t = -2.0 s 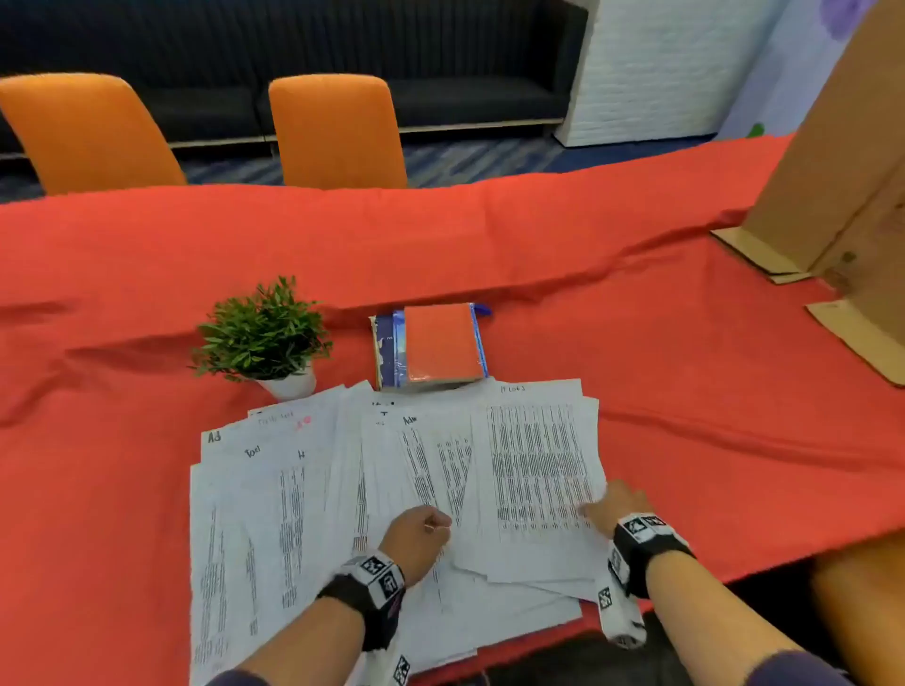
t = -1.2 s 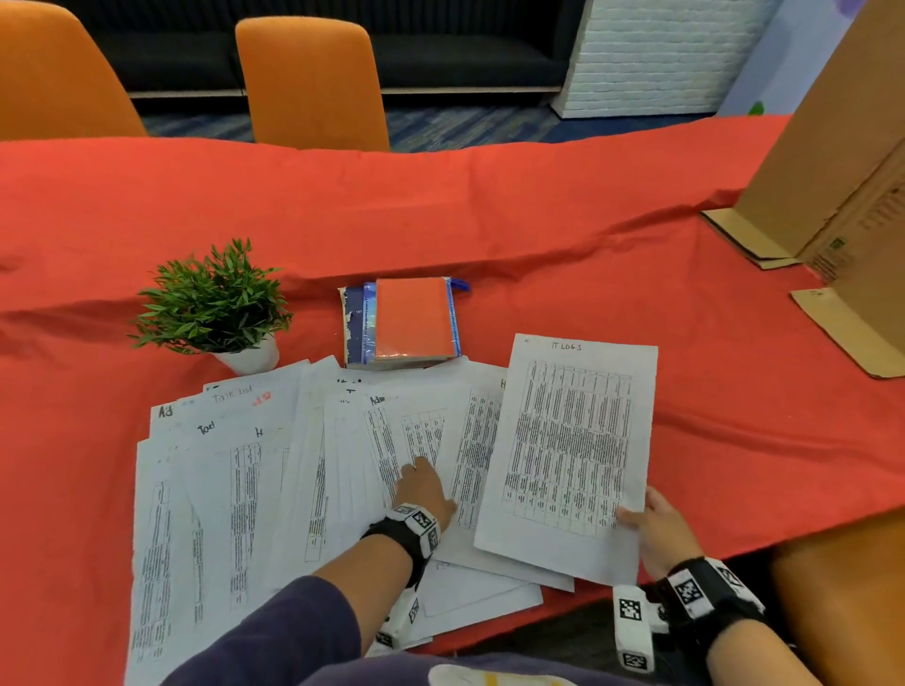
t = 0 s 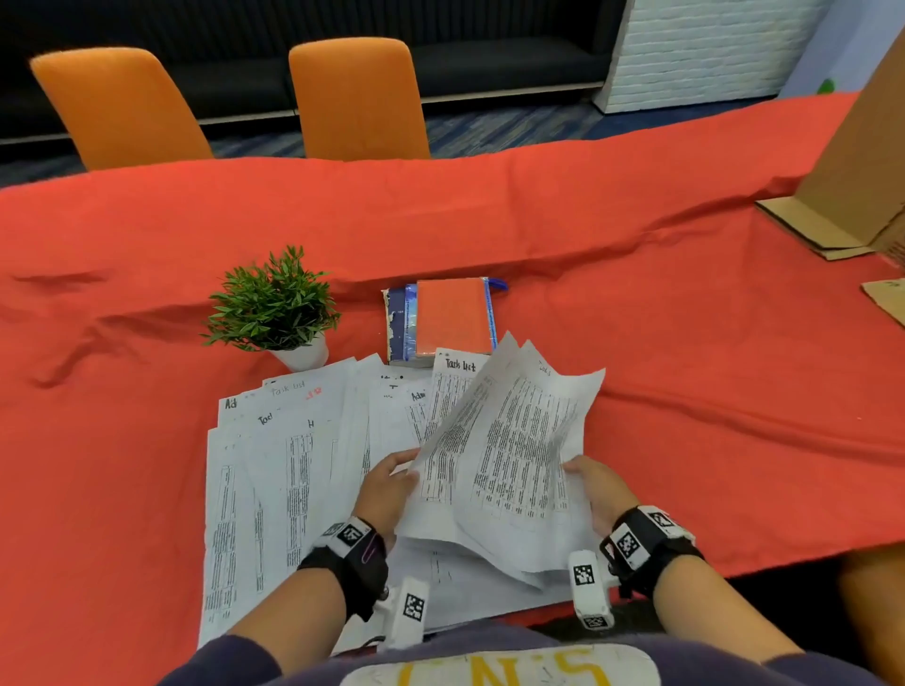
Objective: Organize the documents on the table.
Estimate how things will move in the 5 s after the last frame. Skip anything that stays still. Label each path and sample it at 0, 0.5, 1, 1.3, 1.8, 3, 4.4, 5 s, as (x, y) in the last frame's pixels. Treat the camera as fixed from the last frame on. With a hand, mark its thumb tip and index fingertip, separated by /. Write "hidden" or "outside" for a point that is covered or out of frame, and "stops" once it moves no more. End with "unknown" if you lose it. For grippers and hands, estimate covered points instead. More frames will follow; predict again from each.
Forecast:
stack of printed papers: (506, 460) (504, 447) (459, 446) (385, 443) (335, 449) (336, 476) (282, 483) (299, 484)
left hand: (414, 477)/(429, 456) (439, 475)/(438, 456) (421, 474)/(422, 468) (342, 469)/(339, 465) (298, 504)/(288, 486) (279, 477)/(278, 466) (238, 510)/(222, 508) (252, 503)/(216, 507)
right hand: (560, 463)/(550, 471) (566, 461)/(556, 463) (515, 455)/(517, 434) (521, 451)/(544, 440) (558, 457)/(548, 451) (568, 424)/(564, 427) (526, 469)/(544, 443) (515, 470)/(515, 469)

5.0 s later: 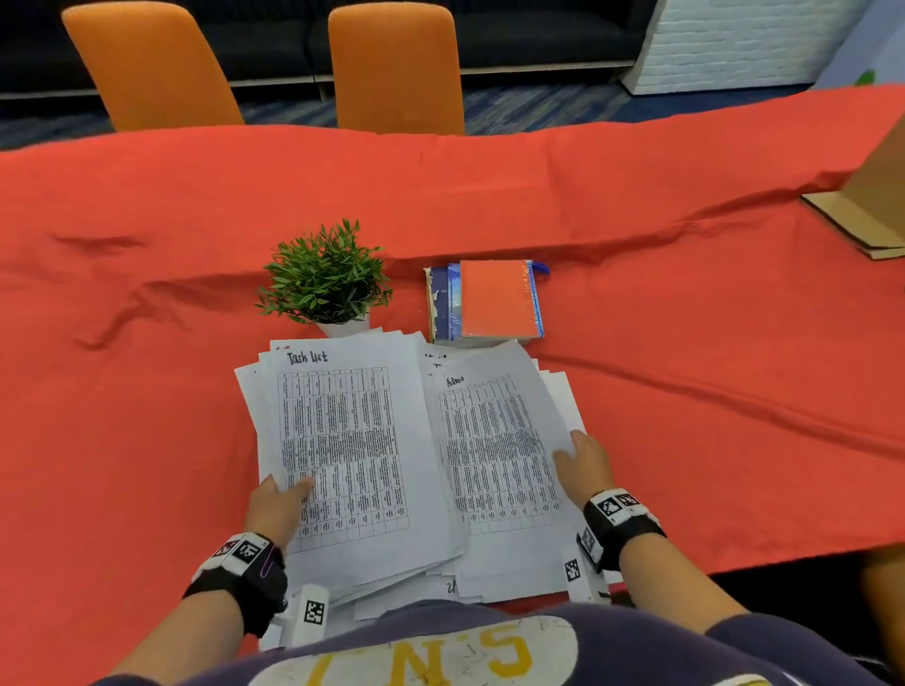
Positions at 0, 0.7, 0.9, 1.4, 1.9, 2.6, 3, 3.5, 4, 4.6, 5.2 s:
stack of printed papers: (353, 455) (354, 450) (353, 446) (348, 443) (398, 440) (348, 466) (344, 469) (339, 467) (326, 450) (390, 389) (411, 356)
left hand: (313, 471)/(274, 473) (314, 467)/(276, 463) (311, 463)/(280, 456) (323, 459)/(302, 452) (355, 445)/(345, 431) (304, 480)/(288, 467) (301, 487)/(294, 471) (298, 482)/(288, 466) (281, 466)/(275, 450) (321, 409)/(323, 388) (355, 394)/(349, 374)
right hand: (563, 452)/(562, 451) (601, 463)/(595, 438) (611, 444)/(600, 438) (530, 417)/(523, 403) (471, 418)/(483, 409) (563, 471)/(566, 457) (555, 475)/(545, 468) (556, 467)/(548, 448) (564, 440)/(570, 424) (505, 389)/(501, 380) (474, 384)/(476, 354)

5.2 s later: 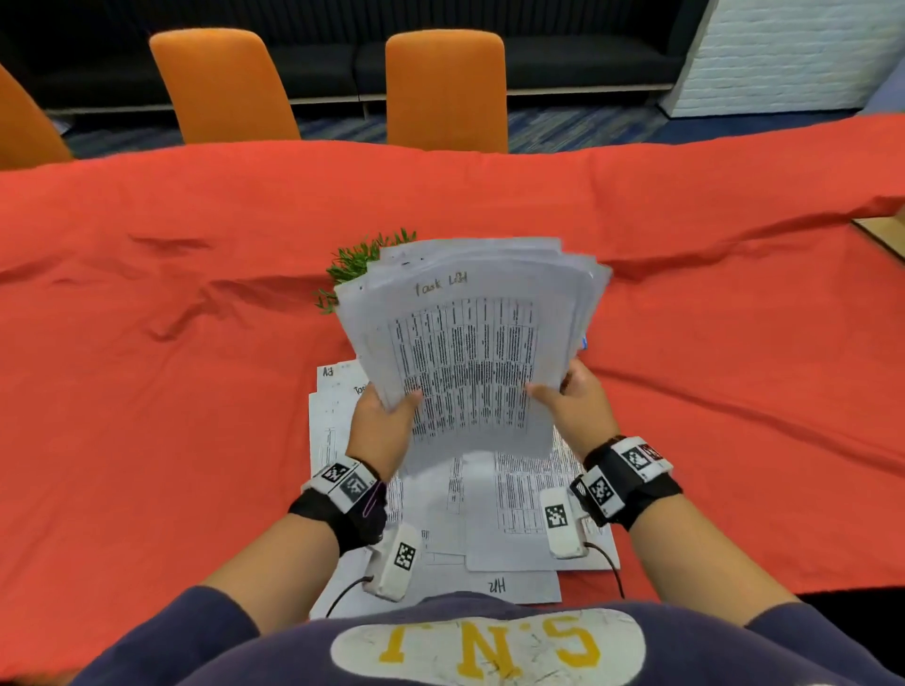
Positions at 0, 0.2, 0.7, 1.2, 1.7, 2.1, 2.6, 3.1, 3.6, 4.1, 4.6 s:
stack of printed papers: (470, 356) (480, 386) (473, 400) (447, 326) (482, 397) (474, 430) (477, 429) (467, 371) (458, 381) (424, 411) (436, 412)
left hand: (418, 389)/(411, 371) (429, 393)/(411, 363) (435, 368)/(426, 354) (380, 330)/(375, 318) (390, 415)/(381, 394) (395, 431)/(383, 415) (407, 428)/(395, 414) (440, 349)/(428, 347) (397, 354)/(392, 336) (356, 418)/(355, 393) (368, 450)/(366, 433)
right hand: (528, 387)/(531, 358) (518, 400)/(524, 373) (501, 388)/(509, 356) (547, 398)/(546, 379) (579, 411)/(575, 388) (554, 435)/(553, 423) (544, 445)/(547, 422) (490, 357)/(489, 357) (498, 382)/(498, 365) (463, 430)/(472, 410) (470, 448)/(475, 437)

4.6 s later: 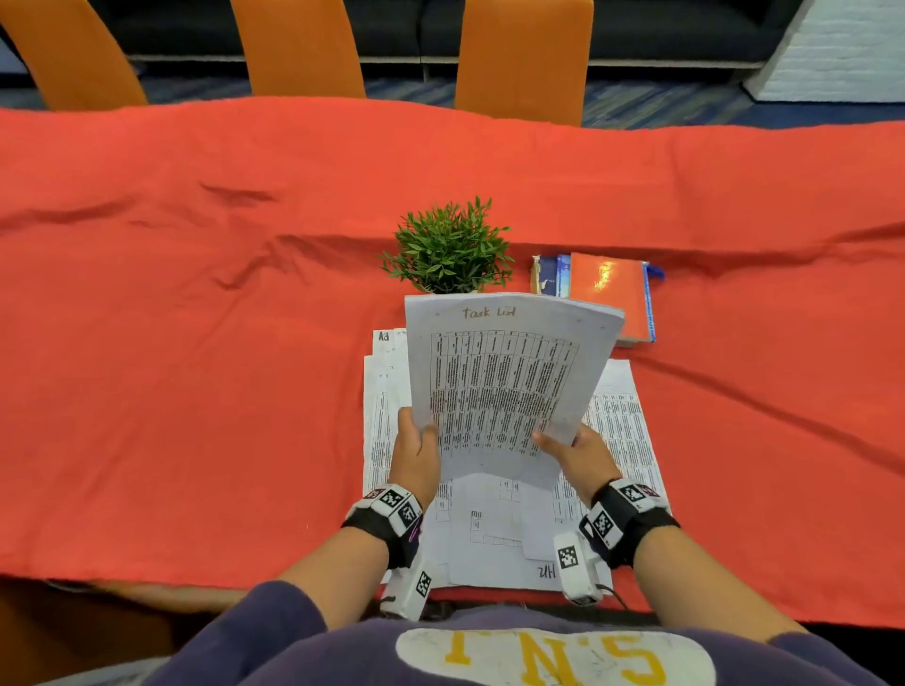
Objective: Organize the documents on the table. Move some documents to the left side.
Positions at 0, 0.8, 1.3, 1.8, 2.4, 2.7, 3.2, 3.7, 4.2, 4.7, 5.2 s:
stack of printed papers: (501, 389) (274, 439) (277, 453) stops
stack of printed papers with bold Task list heading: (611, 438) (611, 438) (611, 438) (584, 452) (620, 461) (633, 421) (613, 429) (640, 452) (644, 450) (623, 463) (627, 467)
left hand: (431, 419)/(429, 402) (207, 454)/(207, 452) (222, 469)/(209, 467) (454, 440)/(460, 439) (518, 447)/(489, 427) (506, 441)/(495, 428) (535, 433)/(537, 418) (504, 444)/(502, 428) (515, 455)/(504, 420) (476, 458)/(472, 442) (494, 436)/(497, 459)
right hand: (532, 429)/(538, 418) (327, 456)/(337, 453) (381, 432)/(384, 427) (620, 482)/(666, 476) (683, 485)/(671, 455) (668, 448)/(666, 437) (630, 446)/(646, 428) (670, 471)/(700, 450) (671, 455)/(677, 450) (642, 456)/(661, 447) (650, 468)/(666, 450)

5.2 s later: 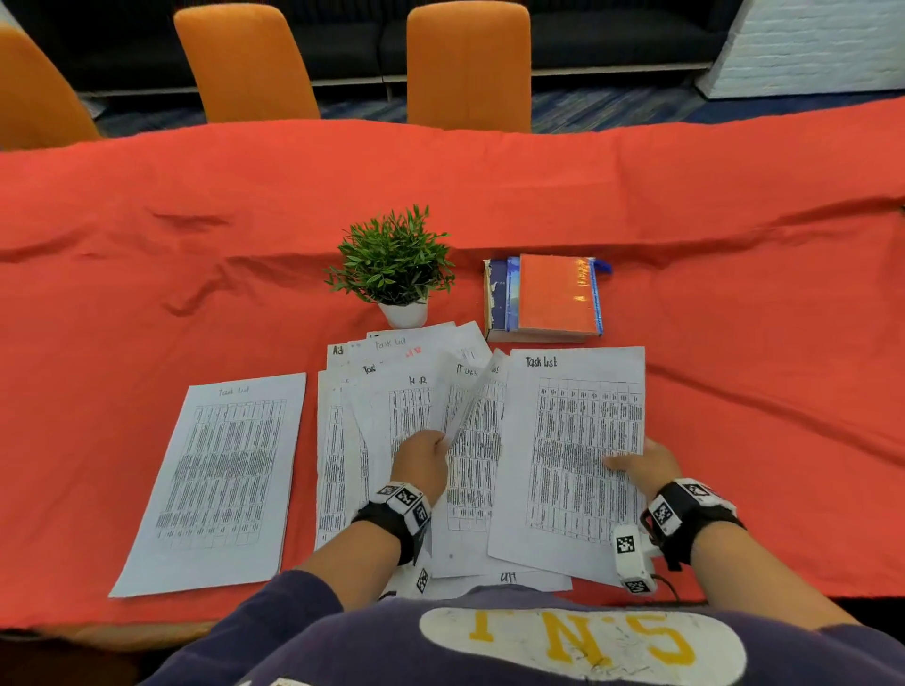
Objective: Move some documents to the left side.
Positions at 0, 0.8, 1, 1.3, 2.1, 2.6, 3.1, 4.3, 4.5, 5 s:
stack of printed papers with bold Task list heading: (573, 460) (547, 422) (542, 421) (570, 414) (513, 419) (543, 439) (550, 443) (547, 424) (532, 405) (524, 441)
left hand: (442, 440)/(445, 463) (462, 413)/(458, 405) (451, 407)/(449, 401) (423, 428)/(402, 381) (447, 407)/(444, 399) (417, 458)/(402, 445) (400, 471)/(394, 442) (410, 416)/(409, 395) (438, 406)/(434, 389) (447, 441)/(446, 413)
right hand: (599, 459)/(617, 440) (579, 412)/(585, 392) (581, 410)/(594, 384) (606, 406)/(609, 389) (557, 405)/(556, 389) (581, 428)/(581, 408) (590, 435)/(595, 414) (584, 422)/(585, 407) (567, 406)/(573, 392) (562, 435)/(574, 419)

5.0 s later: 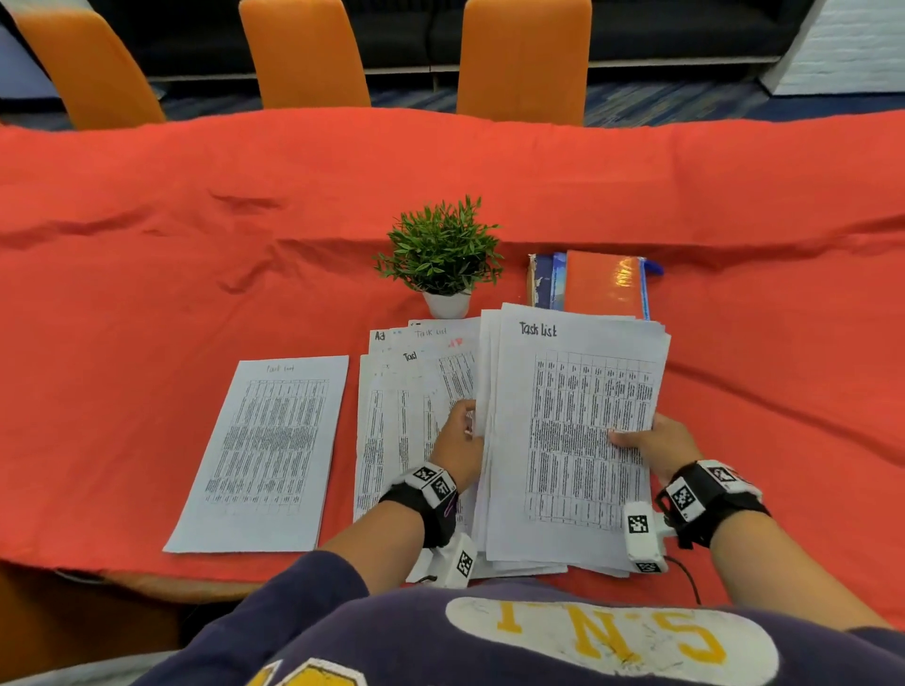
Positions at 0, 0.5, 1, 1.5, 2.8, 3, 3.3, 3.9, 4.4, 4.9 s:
stack of printed papers with bold Task list heading: (568, 438) (585, 470) (621, 425) (613, 427) (558, 408) (554, 352) (548, 367) (553, 366) (538, 280) (545, 397)
left hand: (487, 433)/(488, 405) (463, 437)/(440, 427) (440, 444)/(439, 450) (436, 471)/(427, 448) (496, 381)/(473, 352) (486, 364)/(468, 329) (491, 366)/(471, 342) (494, 349)/(492, 341) (478, 328)/(472, 315) (442, 407)/(439, 386)
right hand: (604, 436)/(617, 421) (632, 467)/(646, 456) (660, 428)/(667, 408) (646, 431)/(654, 410) (602, 395)/(613, 365) (604, 364)/(607, 339) (589, 381)/(594, 352) (579, 404)/(585, 375) (611, 372)/(608, 346) (634, 417)/(630, 388)

